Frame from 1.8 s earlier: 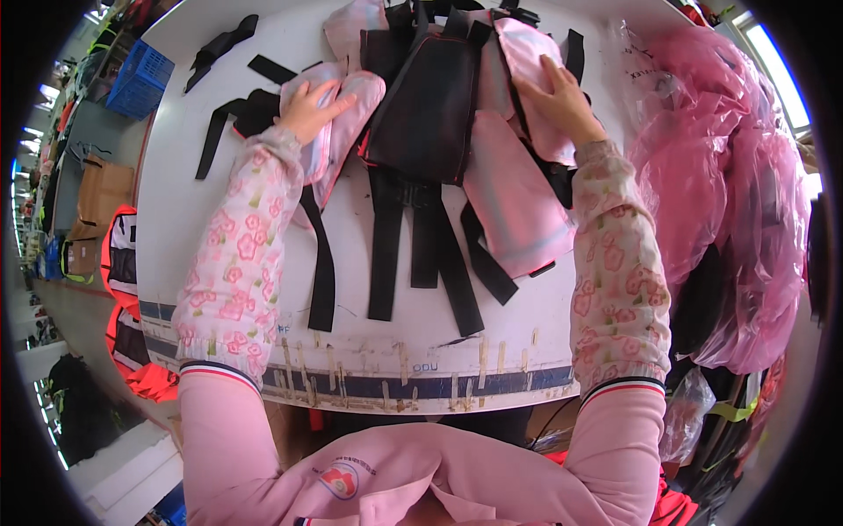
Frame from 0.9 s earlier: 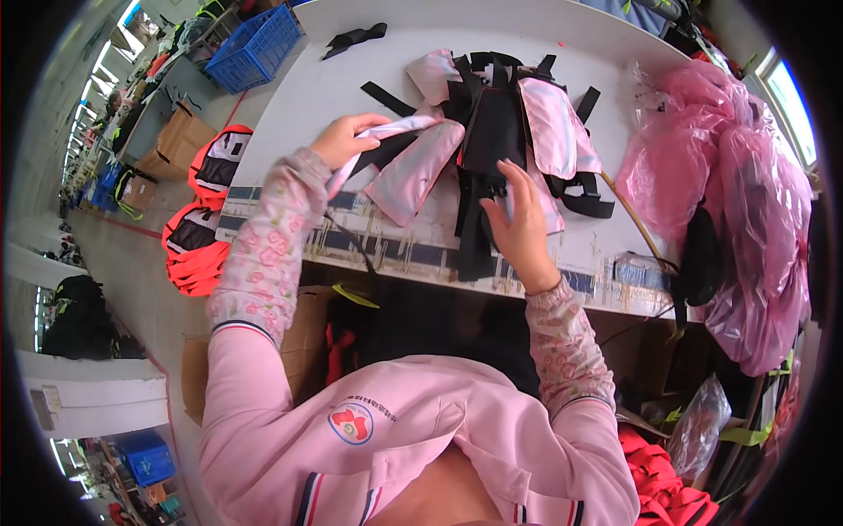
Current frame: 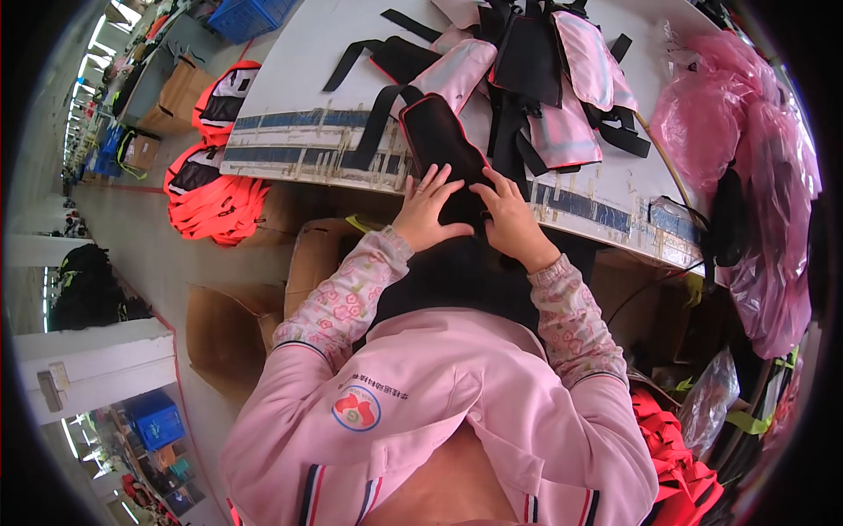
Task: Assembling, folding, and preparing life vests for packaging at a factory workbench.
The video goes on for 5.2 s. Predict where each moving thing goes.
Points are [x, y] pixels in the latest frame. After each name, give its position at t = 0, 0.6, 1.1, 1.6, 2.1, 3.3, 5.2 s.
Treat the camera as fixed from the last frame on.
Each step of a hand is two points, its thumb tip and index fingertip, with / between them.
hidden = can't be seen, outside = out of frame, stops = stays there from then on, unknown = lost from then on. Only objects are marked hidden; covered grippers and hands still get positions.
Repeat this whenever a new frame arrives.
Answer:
black and orange padded strap piece: [441, 147] [443, 146] [456, 127] [467, 156] [454, 145] [475, 162] [427, 161]
left hand: [468, 234]/[460, 183] [439, 191]/[438, 168] [419, 174]/[430, 161] [416, 179]/[435, 171] [423, 183]/[440, 171] [412, 164]/[446, 169] [402, 138]/[428, 142]
right hand: [490, 213]/[478, 181] [469, 183]/[472, 177] [474, 169]/[477, 165] [485, 157]/[479, 157] [482, 167]/[492, 171] [545, 138]/[519, 143] [421, 192]/[443, 143]

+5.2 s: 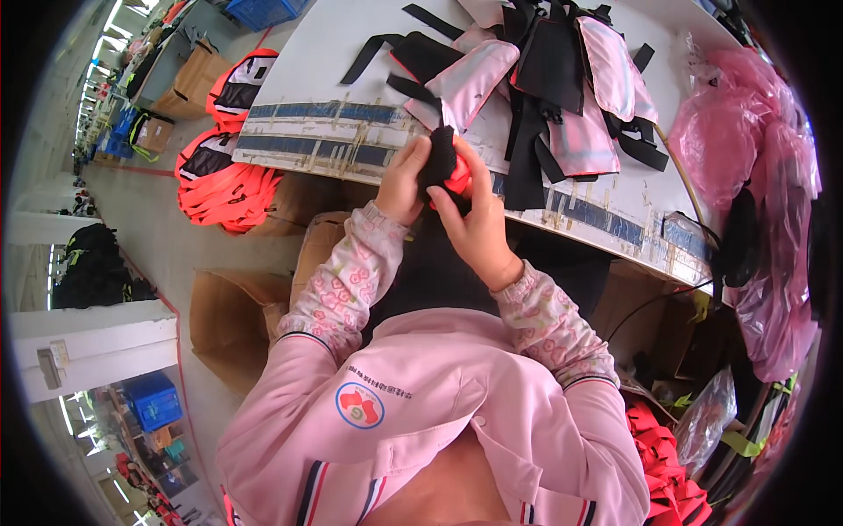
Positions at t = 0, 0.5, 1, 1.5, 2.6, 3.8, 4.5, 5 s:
black and orange padded strap piece: [444, 160] [354, 145] [268, 207] [337, 287] hidden hidden hidden hidden
black and orange padded strap piece: [468, 82] [468, 82] [468, 82] [455, 88] [469, 162] [443, 167] [468, 157] [457, 143]
left hand: [420, 137]/[447, 143] [333, 109]/[324, 125] [231, 174]/[228, 191] [275, 224]/[268, 224] [454, 182]/[457, 160] [417, 191]/[423, 176] [436, 163]/[448, 158] [418, 170]/[448, 164]
right hand: [437, 194]/[463, 146] [389, 216]/[408, 222] [354, 308]/[377, 300] [431, 134]/[441, 98] [513, 196]/[517, 153] [457, 196]/[462, 188] [495, 163]/[469, 157] [500, 167]/[502, 173]

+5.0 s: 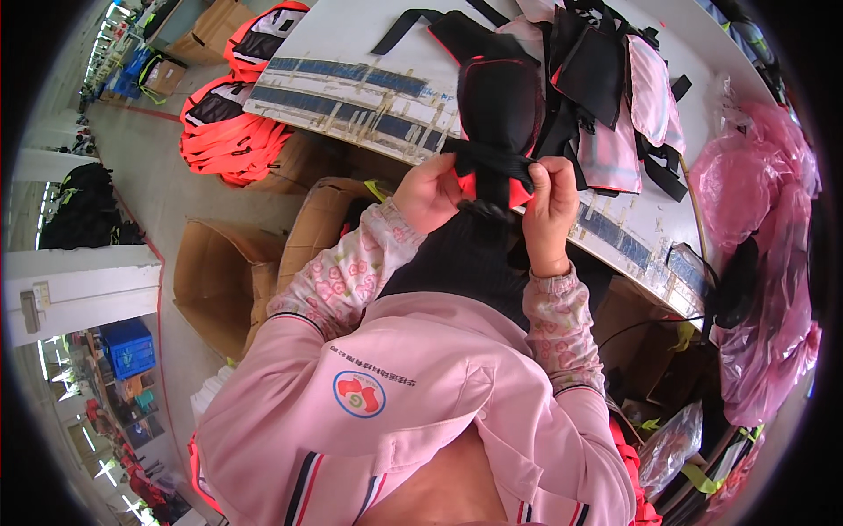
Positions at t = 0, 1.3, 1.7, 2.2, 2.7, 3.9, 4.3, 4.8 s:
black and orange padded strap piece: [498, 131] [493, 160] [476, 134] [473, 163] [450, 148] [283, 247] hidden hidden
left hand: [448, 151]/[479, 151] [461, 136]/[489, 148] [436, 115]/[459, 139] [493, 158]/[478, 155] [488, 134]/[473, 134] [253, 228]/[243, 235] [363, 207]/[351, 204] [463, 133]/[451, 111]
right hand: [534, 165]/[535, 172] [563, 150]/[543, 154] [498, 175]/[473, 175] [475, 200]/[502, 160] [464, 188]/[482, 164] [485, 140]/[488, 115] [582, 99]/[598, 73] [579, 106]/[578, 87]

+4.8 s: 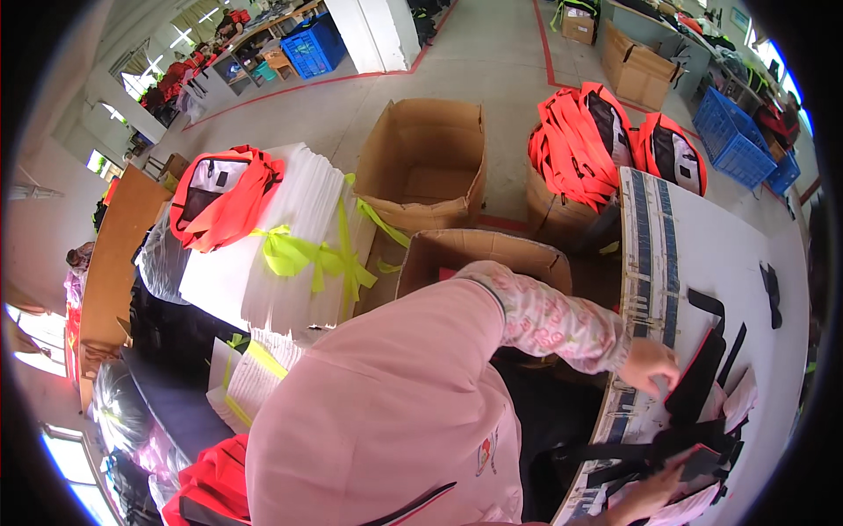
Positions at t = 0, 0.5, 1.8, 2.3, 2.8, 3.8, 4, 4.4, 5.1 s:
black and orange padded strap piece: [698, 463] [647, 439] [643, 446] [674, 465] [671, 463] [678, 440] [676, 434] [650, 434] [681, 307]
left hand: [648, 404]/[662, 389] [596, 456]/[618, 443] [637, 434]/[636, 441] [669, 428]/[659, 439] [643, 414]/[643, 426] [670, 394]/[673, 402] [663, 396]/[666, 395] [647, 431]/[642, 425] [709, 279]/[701, 270]
right hand: [670, 470]/[683, 463] [609, 456]/[621, 455] [636, 464]/[638, 467] [663, 481]/[661, 472] [652, 474]/[644, 477] [646, 466]/[648, 451] [638, 445]/[639, 441] [623, 438]/[642, 451] [629, 399]/[620, 404]

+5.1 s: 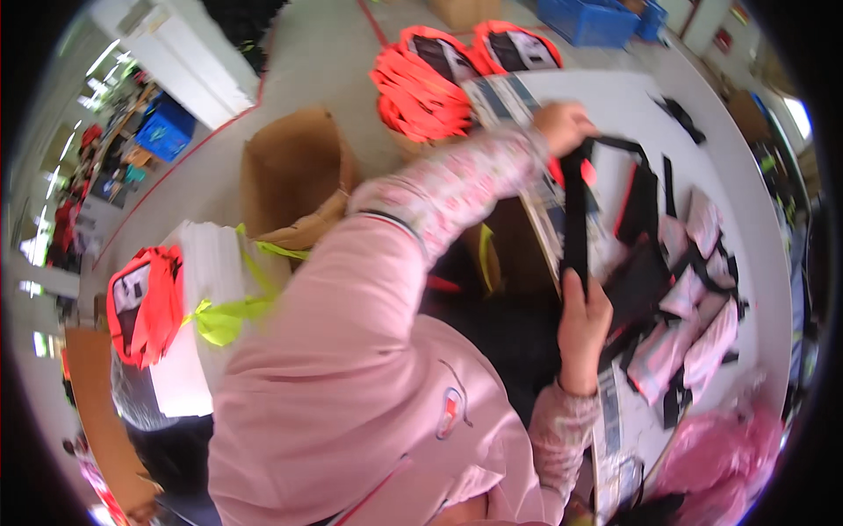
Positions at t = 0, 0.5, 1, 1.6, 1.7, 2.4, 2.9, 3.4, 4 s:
black and orange padded strap piece: [574, 168] [410, 160] hidden hidden hidden hidden hidden hidden hidden
black and orange padded strap piece: [636, 284] [636, 284] [638, 287] [683, 306] [685, 308] [614, 286] [624, 292] [638, 296] [638, 310]
left hand: [598, 133]/[587, 130] [406, 118]/[393, 117] [512, 241]/[514, 231] [636, 310]/[672, 283] [642, 299]/[667, 280] [579, 337]/[594, 312] [599, 316]/[604, 309] [605, 302]/[609, 301] [629, 302]/[632, 315]
right hand: [574, 277]/[569, 287] [519, 298]/[533, 289] [598, 323]/[615, 319] [698, 361]/[711, 357] [700, 359]/[716, 355] [591, 330]/[600, 325] [611, 326]/[616, 326] [626, 328]/[627, 325] [645, 344]/[647, 333]

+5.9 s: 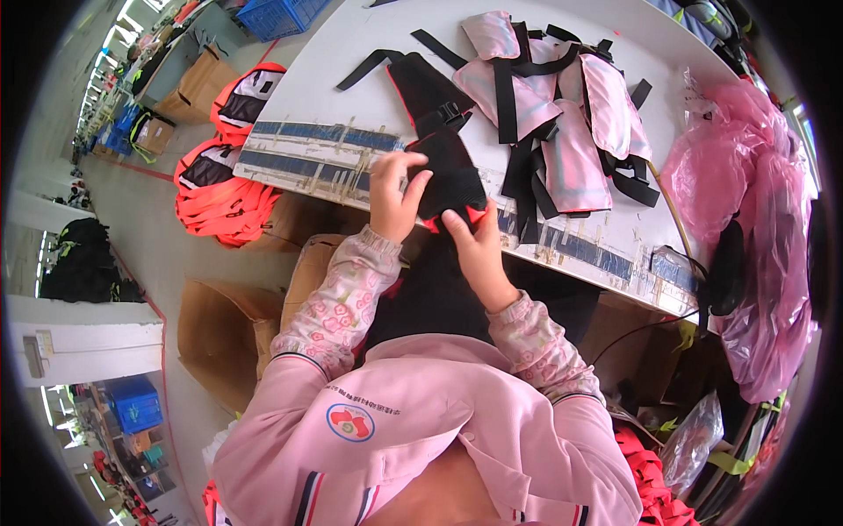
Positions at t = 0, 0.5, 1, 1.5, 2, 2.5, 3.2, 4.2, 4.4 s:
black and orange padded strap piece: [448, 178] [442, 191] [372, 171] [237, 240] hidden hidden hidden hidden hidden
black and orange padded strap piece: [428, 89] [428, 89] [428, 89] [428, 89] [433, 87] [437, 140] [460, 151] [462, 156] [465, 160]
left hand: [429, 169]/[420, 161] [433, 172]/[435, 186] [362, 131]/[348, 144] [201, 194]/[196, 211] [284, 252]/[279, 251] [420, 168]/[421, 159] [467, 220]/[453, 178] [449, 190]/[450, 176] [459, 194]/[455, 179]
right hand: [447, 212]/[465, 189] [429, 219]/[462, 189] [405, 234]/[414, 237] [353, 329]/[369, 319] [435, 141]/[434, 119] [403, 206]/[412, 206] [487, 203]/[481, 188] [455, 209]/[467, 180] [487, 185]/[487, 174]

